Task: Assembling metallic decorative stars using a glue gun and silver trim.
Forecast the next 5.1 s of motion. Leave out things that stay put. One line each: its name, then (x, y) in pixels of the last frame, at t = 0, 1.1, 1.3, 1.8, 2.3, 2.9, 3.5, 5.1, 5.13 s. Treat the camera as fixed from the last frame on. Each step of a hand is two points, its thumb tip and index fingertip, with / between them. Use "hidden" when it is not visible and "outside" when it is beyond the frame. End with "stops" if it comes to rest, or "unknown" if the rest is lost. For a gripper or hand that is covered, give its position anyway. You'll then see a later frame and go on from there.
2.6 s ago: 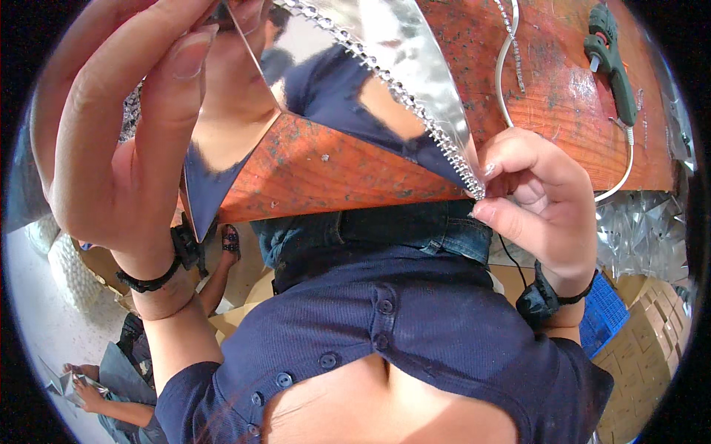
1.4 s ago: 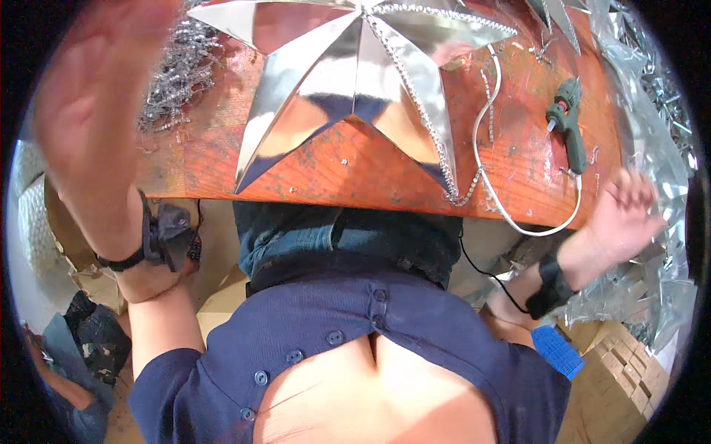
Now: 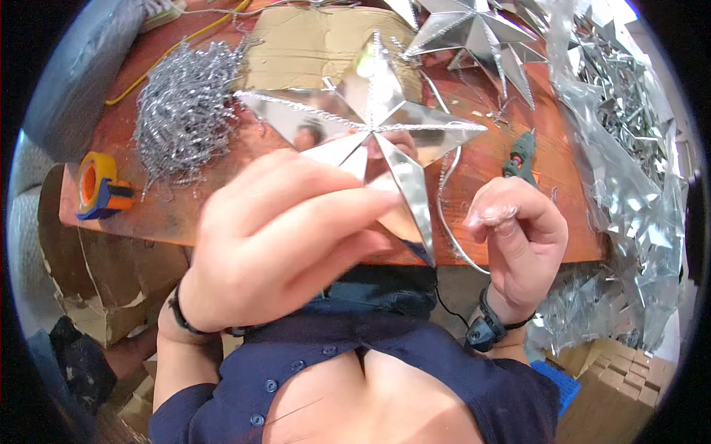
left hand: (372, 246)/(380, 195) (175, 88)/(211, 77) (210, 143)/(218, 114) (376, 232)/(386, 209) (357, 182)/(363, 171) (371, 191)/(360, 204) (356, 233)/(401, 202) (353, 168)/(366, 189) (353, 171)/(366, 187)
right hand: (496, 224)/(487, 216) (453, 295)/(432, 164) (476, 229)/(464, 180) (447, 246)/(409, 232) (461, 203)/(414, 153) (443, 224)/(394, 179) (416, 254)/(426, 259) (420, 207)/(419, 218) (421, 207)/(422, 219)

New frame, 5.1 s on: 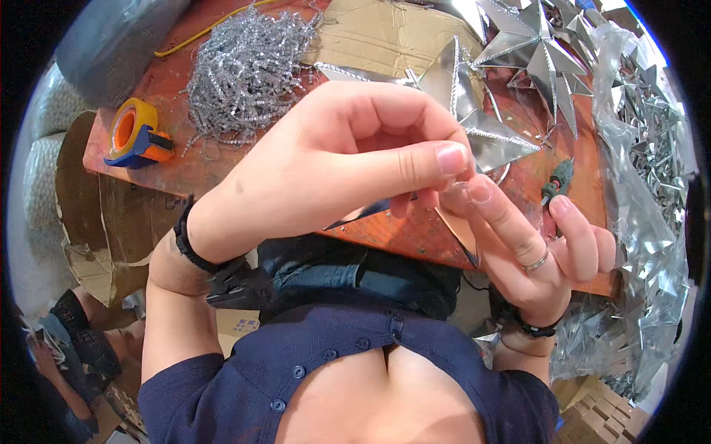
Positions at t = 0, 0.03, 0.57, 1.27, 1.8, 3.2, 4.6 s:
left hand: (465, 153)/(464, 176) (463, 156)/(463, 174) (425, 186)/(434, 175) (445, 138)/(455, 138) (455, 146)/(461, 132) (494, 201)/(522, 171) (427, 298)/(431, 291)
right hand: (477, 208)/(484, 215) (479, 207)/(486, 216) (477, 207)/(468, 191) (499, 195)/(493, 206) (492, 206)/(498, 229) (519, 188)/(499, 202) (459, 292)/(452, 276)

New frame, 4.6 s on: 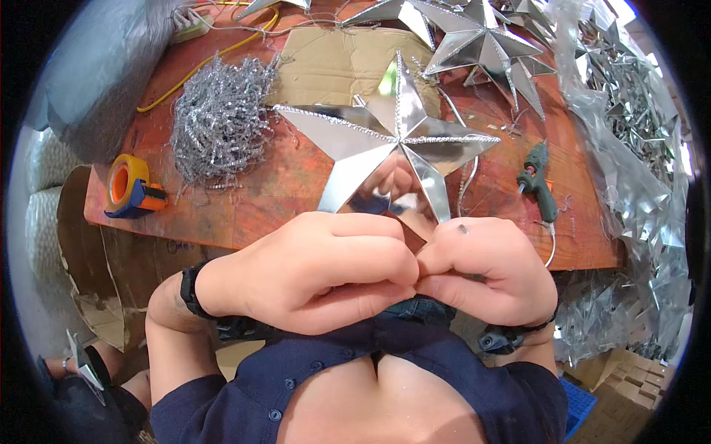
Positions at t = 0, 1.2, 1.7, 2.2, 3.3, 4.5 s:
dark green glue gun: (537, 178) (569, 172) (672, 246) (682, 262) (484, 211) (495, 227)
silver beaded trim strand: (450, 139) (450, 139) (454, 129) (441, 117) (452, 156) (450, 153)
left hand: (395, 301)/(395, 294) (231, 272)/(230, 264) (339, 237)/(333, 249) (371, 224)/(380, 242) (290, 180)/(316, 171) (287, 185)/(317, 172)
right hand: (427, 291)/(416, 278) (567, 196)/(571, 185) (679, 223)/(676, 206) unknown

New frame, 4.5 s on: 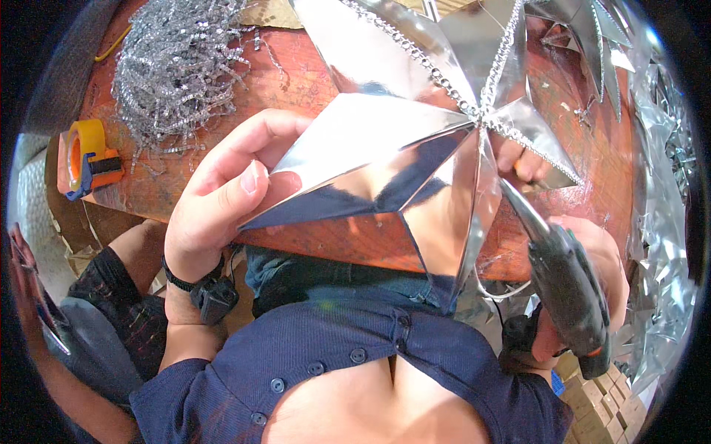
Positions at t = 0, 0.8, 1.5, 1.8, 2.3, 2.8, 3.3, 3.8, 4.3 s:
silver metallic star: (469, 124) (467, 115) (461, 111) (430, 69) (396, 76) (387, 78) (380, 75) (475, 71) (451, 91)
dark green glue gun: (564, 283) (535, 305) (581, 311) (581, 307) (513, 331) (508, 341) (508, 335) (631, 283) (182, 320)
silver beaded trim strand: (535, 147) (536, 139) (532, 134) (533, 77) (561, 78) (586, 83) (584, 79) hidden hidden
left hand: (266, 172)/(324, 128) (260, 159)/(315, 125) (289, 165)/(320, 102) (276, 133)/(292, 67) (242, 127)/(270, 58) (234, 131)/(265, 59) (222, 116)/(258, 56) (314, 144)/(335, 89) (307, 156)/(327, 98)
right hand: (513, 362)/(564, 247) (495, 367)/(551, 281) (533, 363)/(569, 274) (563, 305)/(570, 265) (484, 354)/(526, 310) (510, 331)/(521, 314) (509, 330)/(523, 310) (597, 336)/(600, 254) outside/(268, 145)

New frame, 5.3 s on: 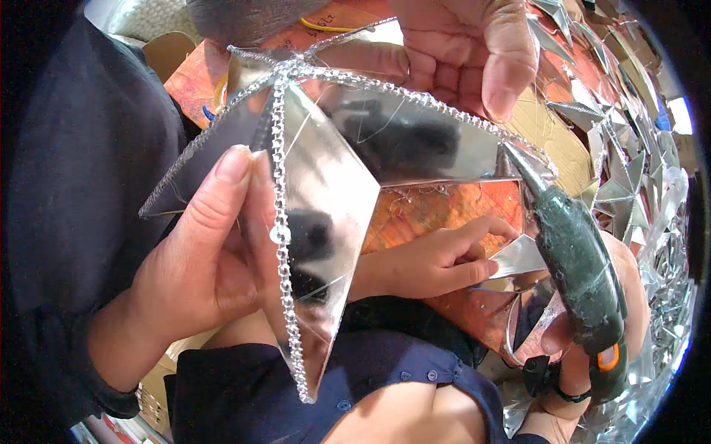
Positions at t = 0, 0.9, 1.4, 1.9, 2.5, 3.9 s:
silver metallic star: (531, 266) (533, 266) (534, 266) (559, 250) (553, 248) (541, 251)
dark green glue gun: (580, 272) (577, 260) (583, 257) (656, 332) (605, 365) (527, 405)
left hand: (396, 309)/(418, 284) (330, 307)/(354, 280) (265, 313)/(288, 287) (500, 261)/(516, 226) (477, 255)/(494, 216) (481, 233)/(502, 199)
right hand: (547, 352)/(582, 243) (572, 286)/(586, 220) (566, 299)/(593, 240) unknown

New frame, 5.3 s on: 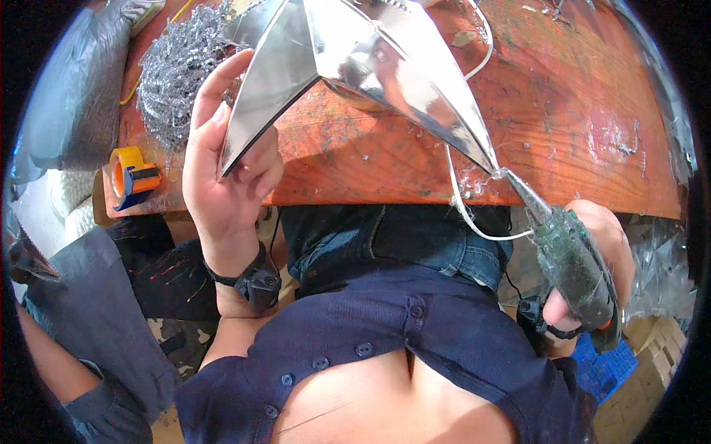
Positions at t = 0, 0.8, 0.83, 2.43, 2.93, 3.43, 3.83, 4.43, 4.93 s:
silver metallic star: (342, 33) (360, 23) (360, 23) outside stops
dark green glue gun: (574, 266) (676, 196) (673, 177) hidden (623, 60) stops
silver beaded trim strand: hidden hidden hidden hidden hidden (664, 123) outside outside outside
left hand: (216, 109)/(249, 52) (253, 108)/(266, 58) (257, 110)/(267, 61) unknown
right hand: (524, 337)/(573, 230) (676, 212)/(656, 161) (681, 178)/(660, 144) unknown

